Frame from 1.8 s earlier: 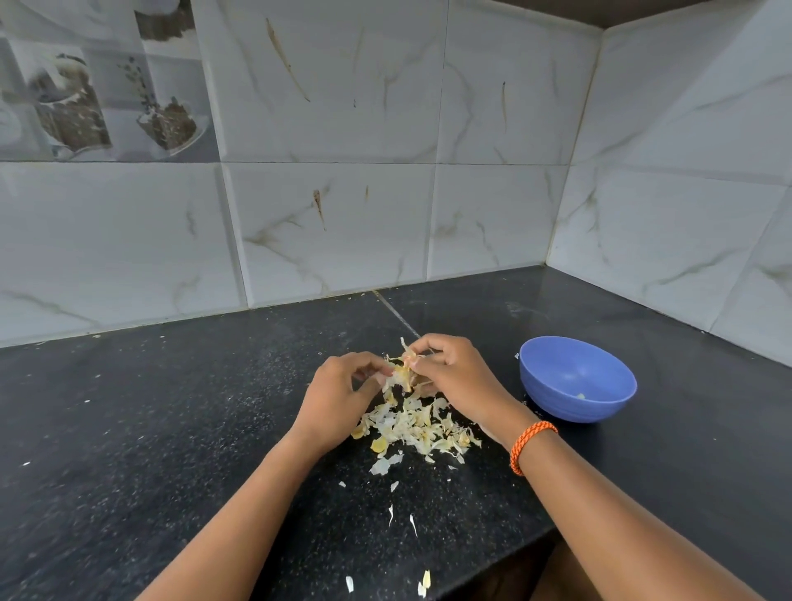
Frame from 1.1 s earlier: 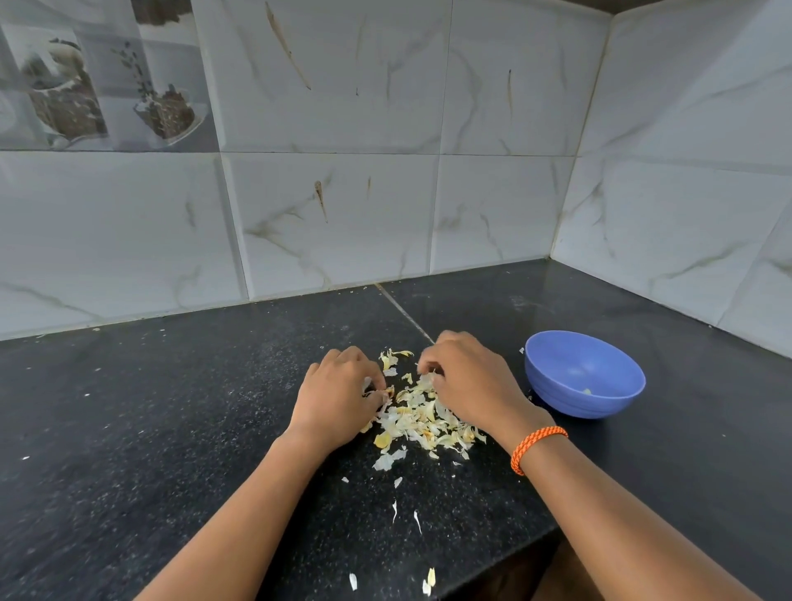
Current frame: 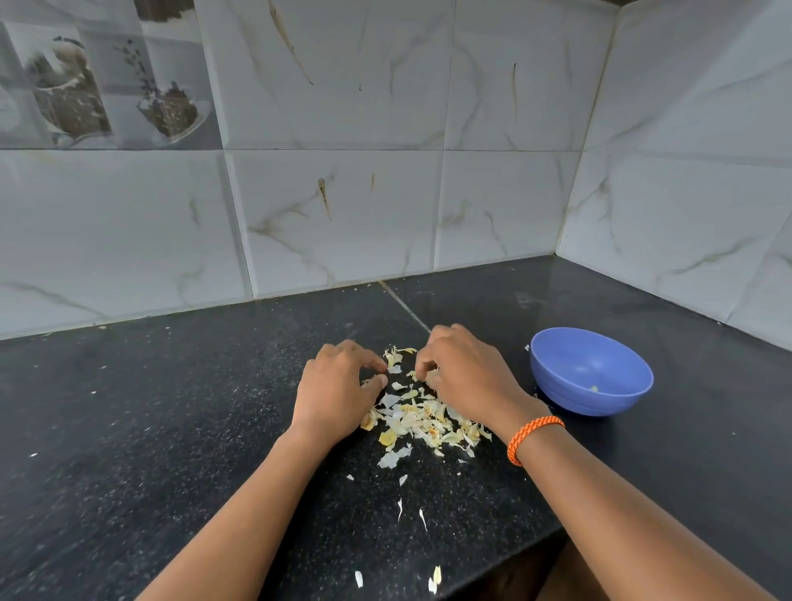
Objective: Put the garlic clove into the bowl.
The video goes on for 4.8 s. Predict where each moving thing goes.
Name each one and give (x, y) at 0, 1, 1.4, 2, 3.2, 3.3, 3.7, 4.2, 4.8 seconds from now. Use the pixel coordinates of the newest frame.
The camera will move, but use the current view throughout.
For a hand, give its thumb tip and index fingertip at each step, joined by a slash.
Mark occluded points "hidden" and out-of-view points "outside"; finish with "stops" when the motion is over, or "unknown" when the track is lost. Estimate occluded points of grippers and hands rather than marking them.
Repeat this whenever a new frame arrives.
small garlic clove: hidden (426, 370) (440, 376) (437, 380) (449, 380) (455, 375) (518, 338) hidden hidden
left hand: (384, 372)/(385, 366) (423, 365)/(422, 369) (437, 374)/(435, 381) (428, 382)/(433, 388) (435, 378)/(442, 383) (433, 375)/(440, 380) (408, 366)/(417, 369) (390, 358)/(400, 356) (376, 365)/(377, 367)
right hand: (428, 369)/(416, 375) (430, 363)/(426, 352) (443, 372)/(443, 357) (460, 378)/(452, 355) (458, 371)/(462, 342) (464, 367)/(467, 339) (529, 328)/(514, 318) (545, 334)/(516, 335) (402, 345)/(392, 340)

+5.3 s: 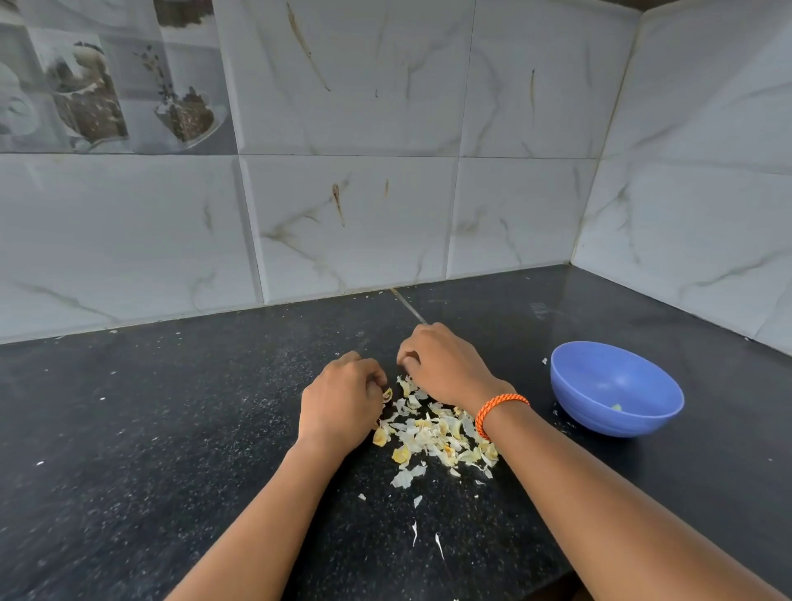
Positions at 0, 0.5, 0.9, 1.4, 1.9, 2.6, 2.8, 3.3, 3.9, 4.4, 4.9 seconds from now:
yellowish garlic clove: hidden (413, 359) (436, 371) (449, 406) (462, 406) (461, 398) (462, 396) (466, 397) stops
left hand: (366, 377)/(382, 381) (359, 355)/(372, 350) (443, 376)/(430, 375) (470, 421)/(451, 393) (472, 411)/(452, 397) (456, 396)/(454, 396) (454, 397)/(452, 397) (457, 398)/(458, 401) (458, 395)/(458, 398) (457, 390)/(455, 398) (460, 388)/(456, 390)
right hand: (408, 357)/(402, 366) (410, 341)/(408, 345) (446, 359)/(438, 348) (461, 409)/(449, 379) (472, 404)/(471, 359) (469, 403)/(463, 384) (474, 398)/(473, 369) (474, 396)/(484, 361) (474, 393)/(493, 359) (467, 397)/(487, 362) (479, 389)/(482, 368)

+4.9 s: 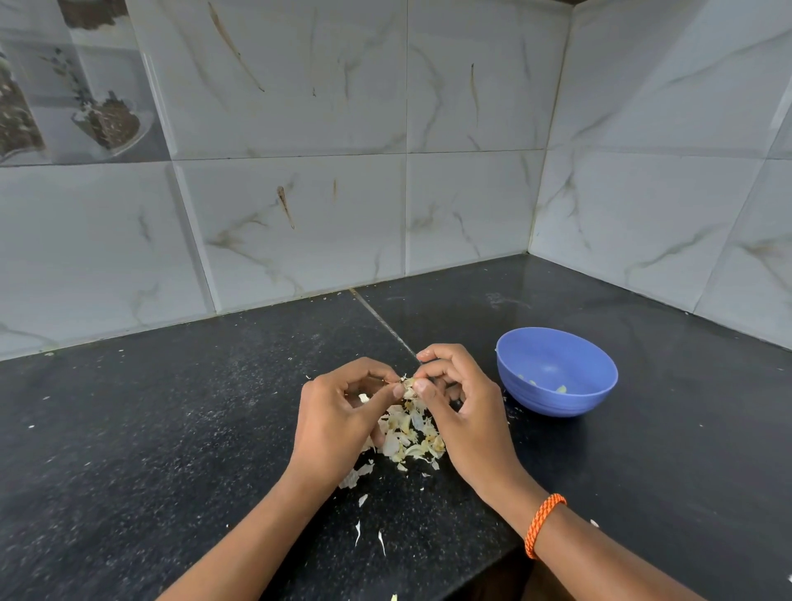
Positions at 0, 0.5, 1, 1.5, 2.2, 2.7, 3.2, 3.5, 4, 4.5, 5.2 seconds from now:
left hand: (400, 383)/(396, 386) (393, 382)/(394, 377) (336, 373)/(355, 366) (319, 354)/(335, 338) (383, 435)/(378, 430) (355, 403)/(355, 398) (362, 386)/(371, 389) (369, 386)/(376, 383) (357, 378)/(357, 371) (358, 370)/(356, 363) (368, 371)/(362, 355)
right hand: (420, 383)/(421, 361) (426, 374)/(420, 359) (441, 384)/(425, 381) (393, 386)/(382, 388) (421, 361)/(396, 366) (421, 382)/(405, 382) (400, 401)/(384, 403) (385, 385)/(379, 366) (405, 367)/(388, 368) (408, 374)/(380, 371) (387, 363)/(382, 359)

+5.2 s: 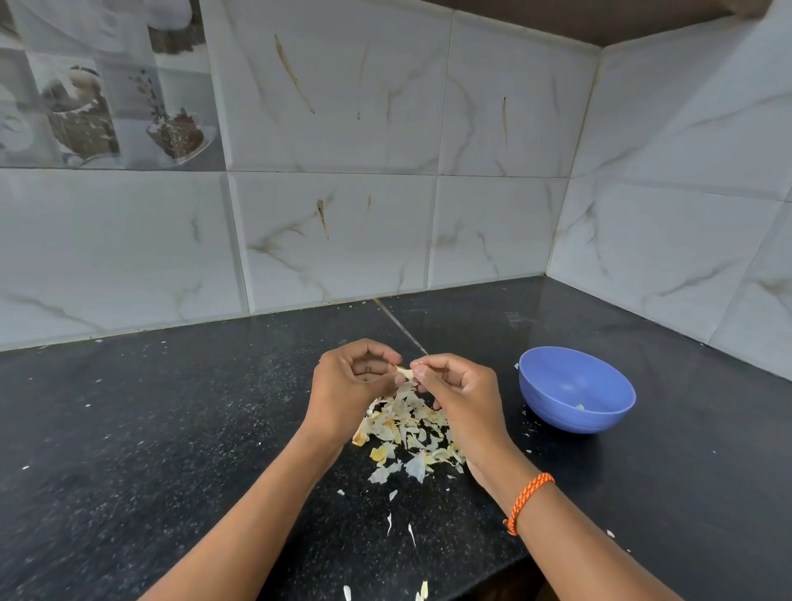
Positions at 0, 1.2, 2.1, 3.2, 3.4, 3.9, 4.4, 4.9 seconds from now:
pale garlic clove: (405, 373) (409, 370) (425, 374) (457, 372) (459, 386) (464, 418) (466, 419) (465, 376)
left hand: (402, 376)/(397, 361) (409, 376)/(406, 348) (419, 373)/(418, 381) (420, 392)/(426, 387) (420, 395)/(419, 398) (431, 400)/(416, 406) (419, 397)/(429, 389) (420, 385)/(434, 364)
right hand: (420, 370)/(416, 365) (421, 372)/(413, 367) (437, 371)/(428, 363) (465, 371)/(450, 356) (463, 399)/(463, 402) (465, 409)/(460, 413) (467, 410)/(461, 419) (476, 367)/(472, 372)

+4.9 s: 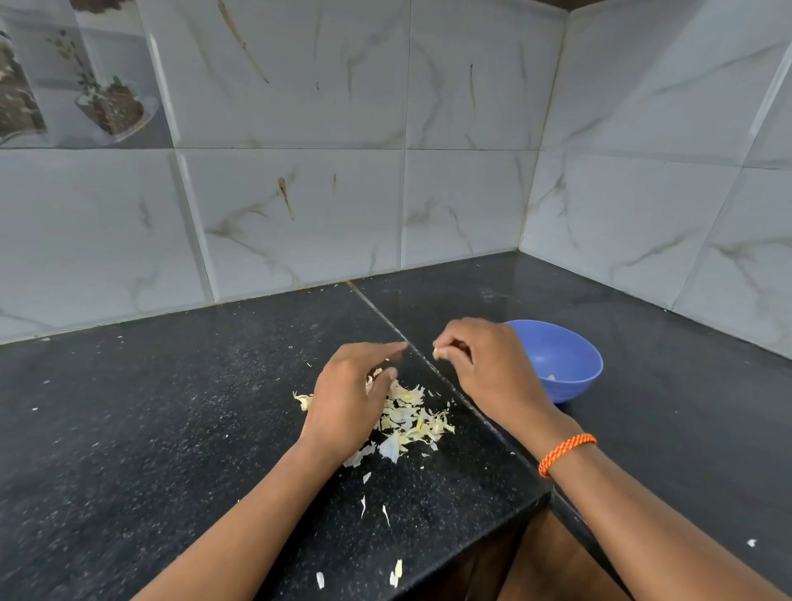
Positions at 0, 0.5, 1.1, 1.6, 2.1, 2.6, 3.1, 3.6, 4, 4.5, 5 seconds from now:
pale garlic clove: (437, 353) (435, 381) (423, 375) (425, 375) (425, 376) (423, 377) (418, 374) (420, 370) (426, 370) (421, 374) (416, 377)
left hand: (392, 365)/(405, 343) (402, 384)/(417, 354) (419, 380)/(420, 380) (416, 379)/(421, 385) (415, 378)/(418, 387) (414, 377)/(417, 385) (409, 378)/(413, 385) (413, 369)/(414, 373) (400, 384)/(411, 352) (425, 384)/(422, 375) (409, 375)/(409, 379)
right hand: (447, 344)/(443, 349) (447, 375)/(433, 371) (437, 379)/(431, 360) (440, 372)/(430, 365) (438, 373)/(431, 367) (436, 375)/(427, 367) (424, 382)/(422, 363) (431, 377)/(431, 358) (442, 370)/(437, 357) (437, 376)/(432, 365) (419, 384)/(418, 368)

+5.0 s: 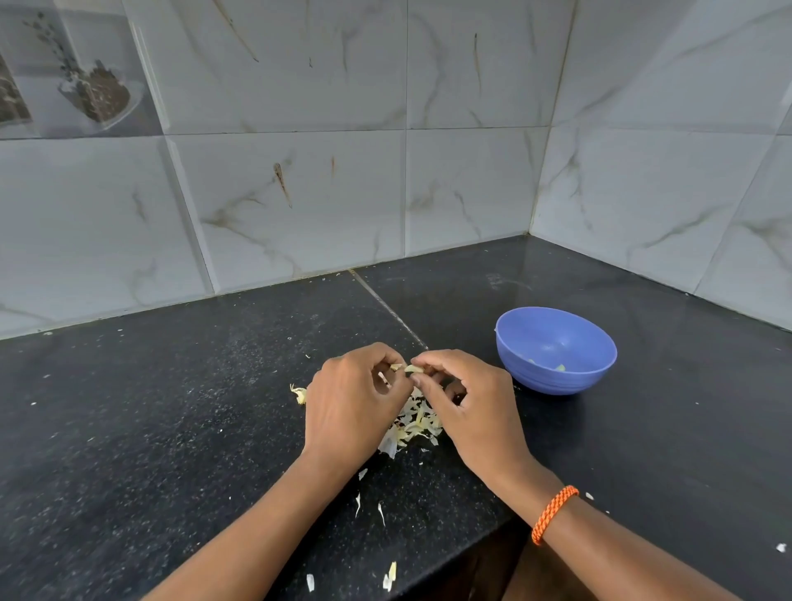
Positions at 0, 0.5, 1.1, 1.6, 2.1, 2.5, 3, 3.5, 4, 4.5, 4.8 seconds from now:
pale garlic clove: (413, 369) (412, 373) (427, 364) (424, 364) (420, 364) (425, 363) (422, 364) (418, 364) (423, 362) (436, 377) (456, 320)
left hand: (407, 367)/(407, 372) (405, 370)/(410, 378) (420, 368)/(424, 356) (419, 370)/(421, 365) (412, 367)/(410, 367) (415, 362)/(411, 368) (417, 365)/(409, 368) (411, 362)/(413, 369) (406, 350)/(397, 376) (397, 356)/(404, 365) (391, 359)/(401, 366)
right hand: (417, 377)/(416, 360) (427, 372)/(420, 359) (432, 368)/(436, 355) (429, 369)/(439, 347) (426, 371)/(419, 359) (425, 373)/(427, 369) (425, 373)/(427, 364) (427, 371)/(428, 361) (431, 366)/(422, 355) (443, 374)/(432, 364) (471, 322)/(459, 329)

